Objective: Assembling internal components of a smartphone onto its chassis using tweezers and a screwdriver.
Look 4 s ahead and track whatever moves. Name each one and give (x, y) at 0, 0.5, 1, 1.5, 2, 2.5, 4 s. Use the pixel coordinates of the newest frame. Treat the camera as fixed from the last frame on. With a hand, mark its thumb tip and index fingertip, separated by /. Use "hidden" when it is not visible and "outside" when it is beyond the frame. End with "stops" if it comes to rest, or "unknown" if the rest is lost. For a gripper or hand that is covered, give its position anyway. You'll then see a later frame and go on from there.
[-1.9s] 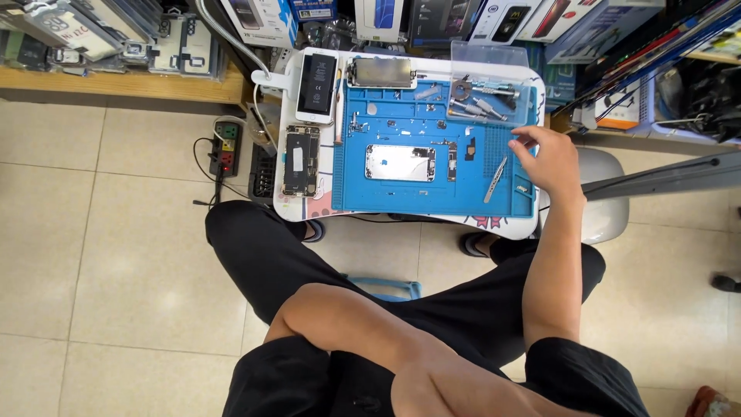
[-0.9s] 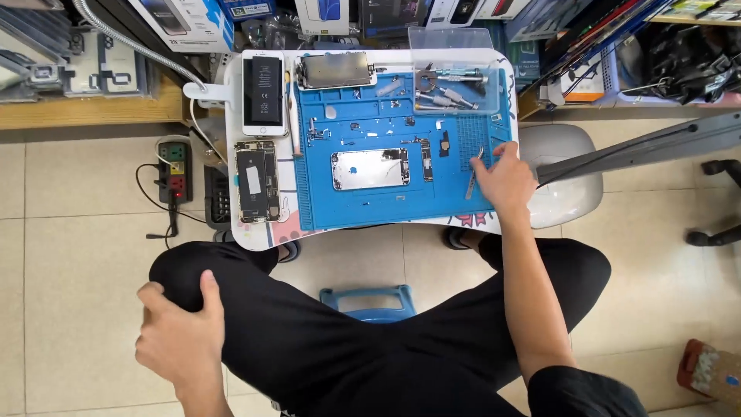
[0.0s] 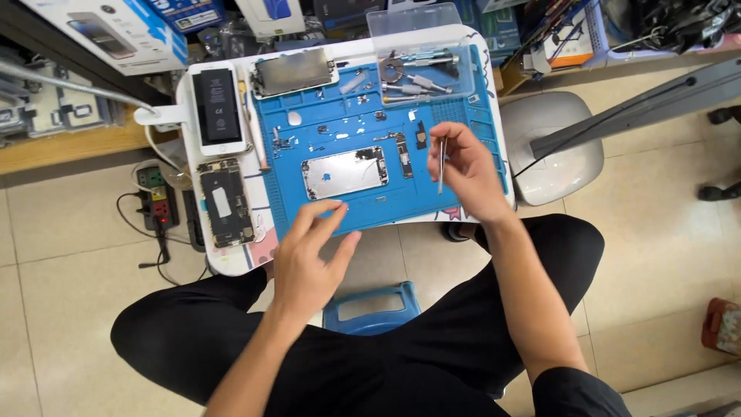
curved metal tweezers: (441, 163) (479, 166) (477, 148) (467, 145) (461, 152) (457, 155) (453, 156)
left hand: (355, 232)/(347, 210) (340, 146)/(338, 139) (349, 164)/(344, 153) (379, 180)/(369, 154) stops
right hand: (433, 158)/(434, 135) (455, 159)/(455, 158) (457, 144)/(448, 152) (450, 151)/(451, 150) (446, 156)/(447, 156) (444, 159)/(443, 158) (441, 158)/(440, 158)

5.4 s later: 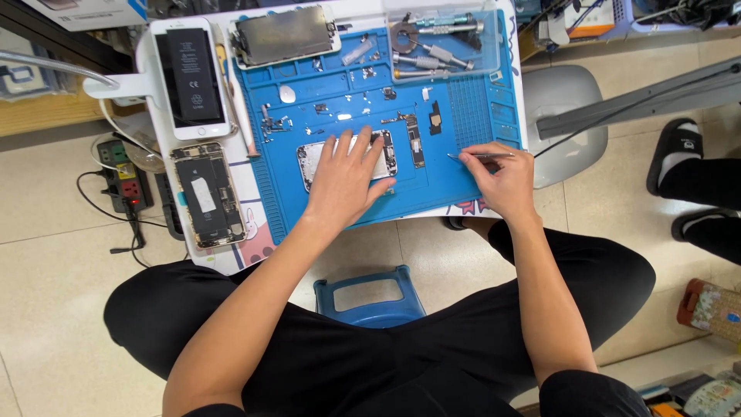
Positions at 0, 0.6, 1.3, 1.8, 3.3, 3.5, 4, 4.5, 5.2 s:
curved metal tweezers: (484, 155) (434, 127) (427, 140) (456, 135) (433, 201) (437, 178) (415, 142) (410, 141) (408, 143)
left hand: (394, 181)/(380, 140) (370, 143)/(373, 135) (378, 144)/(385, 143) (375, 156)/(377, 152) (378, 167)/(380, 161) (377, 158)/(380, 152) (373, 170)/(372, 145) (389, 173)/(379, 144) (381, 170)/(378, 142)
right hand: (463, 153)/(461, 152) (403, 129)/(400, 132) (390, 141)/(388, 144) (418, 138)/(430, 131) (402, 179)/(385, 186) (395, 161)/(388, 167) (396, 140)/(391, 136) stops

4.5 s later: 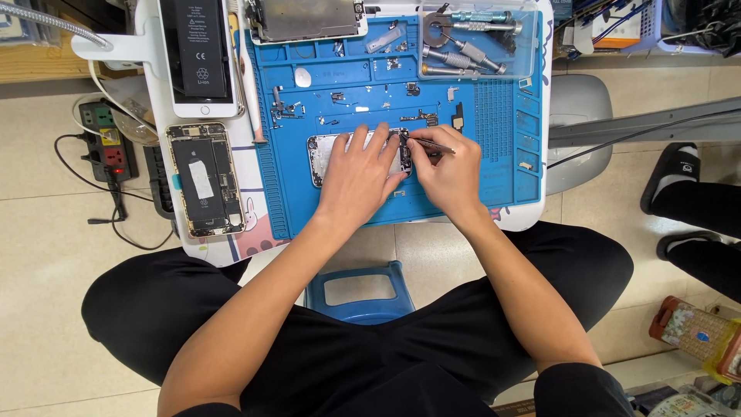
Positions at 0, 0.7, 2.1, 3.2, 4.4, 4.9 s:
curved metal tweezers: (431, 144) (428, 145) (433, 149) (433, 149) (477, 163) (477, 163)
right hand: (414, 140)/(410, 137) (412, 140)/(409, 136) (414, 142)/(410, 138) (415, 140)/(412, 136) (491, 49)/(489, 45) (477, 57)/(484, 44)

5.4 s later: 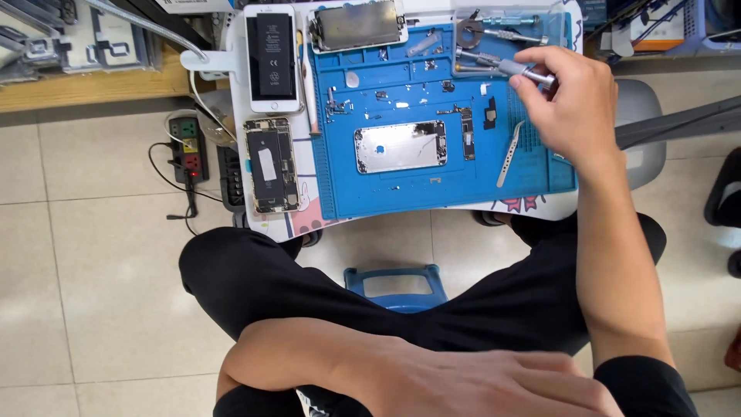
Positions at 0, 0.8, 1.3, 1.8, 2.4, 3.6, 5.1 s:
silver precision screwdriver: (518, 70) (485, 106) (476, 95) (460, 102) (455, 106) (447, 92) (444, 96)
right hand: (515, 73)/(516, 58) (468, 113)/(476, 107) (457, 103)/(456, 102) (446, 111)/(447, 107) (442, 111)/(445, 109) (441, 93)/(439, 91) (442, 93)/(437, 88)

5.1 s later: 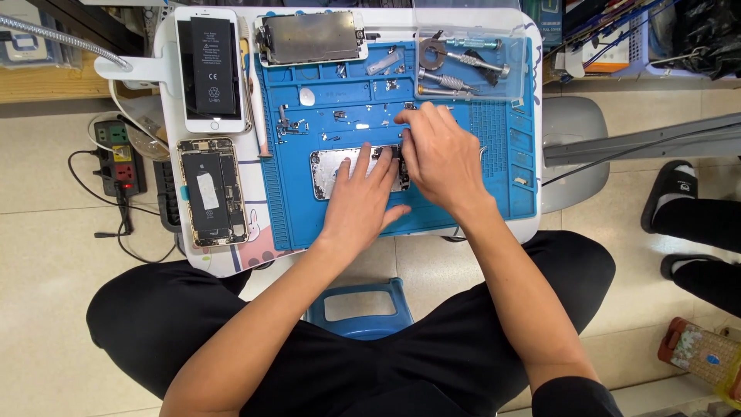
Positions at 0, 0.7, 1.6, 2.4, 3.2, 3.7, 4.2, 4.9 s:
curved metal tweezers: (476, 192) (476, 192) (476, 192) (476, 192) (476, 192) (476, 192) (472, 198) (452, 186)
silver precision screwdriver: (408, 130) (407, 131) (447, 136) (464, 65) stops
left hand: (410, 207)/(395, 160) (410, 203)/(394, 161) (414, 194)/(396, 152) (412, 189)/(397, 146) outside outside outside (274, 170)/(266, 183)
right hand: (405, 124)/(399, 118) (402, 126)/(401, 116) (453, 114)/(448, 116) (471, 68)/(472, 57) (520, 117)/(516, 112) (490, 164)/(484, 156) (471, 171)/(476, 156) (471, 144)/(449, 142)

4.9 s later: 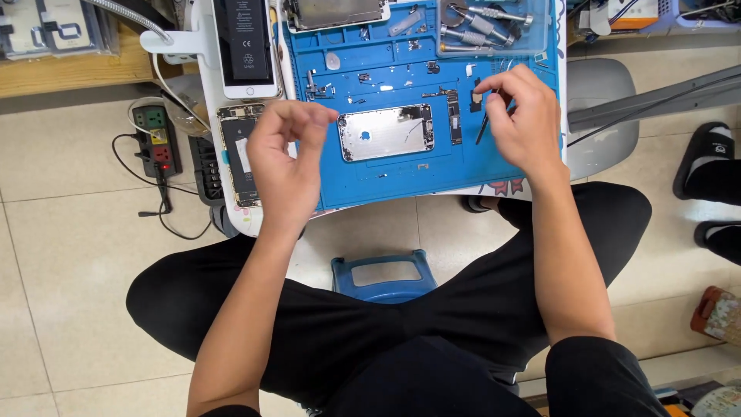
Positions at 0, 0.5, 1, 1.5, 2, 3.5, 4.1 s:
curved metal tweezers: (484, 122) (463, 98) (532, 95) (615, 108) (641, 103) (547, 109) (544, 104)
left hand: (321, 111)/(313, 126) (341, 124)/(346, 132) (404, 138)/(407, 146) (403, 343)/(407, 306) (389, 319)/(383, 318) (421, 141)/(422, 122) (418, 134)/(419, 125)
right hand: (498, 95)/(477, 95) (478, 85)/(466, 71) (507, 85)/(527, 60) (559, 81)/(552, 71) (573, 71)/(558, 66) (511, 110)/(511, 106) (507, 110)/(507, 105)

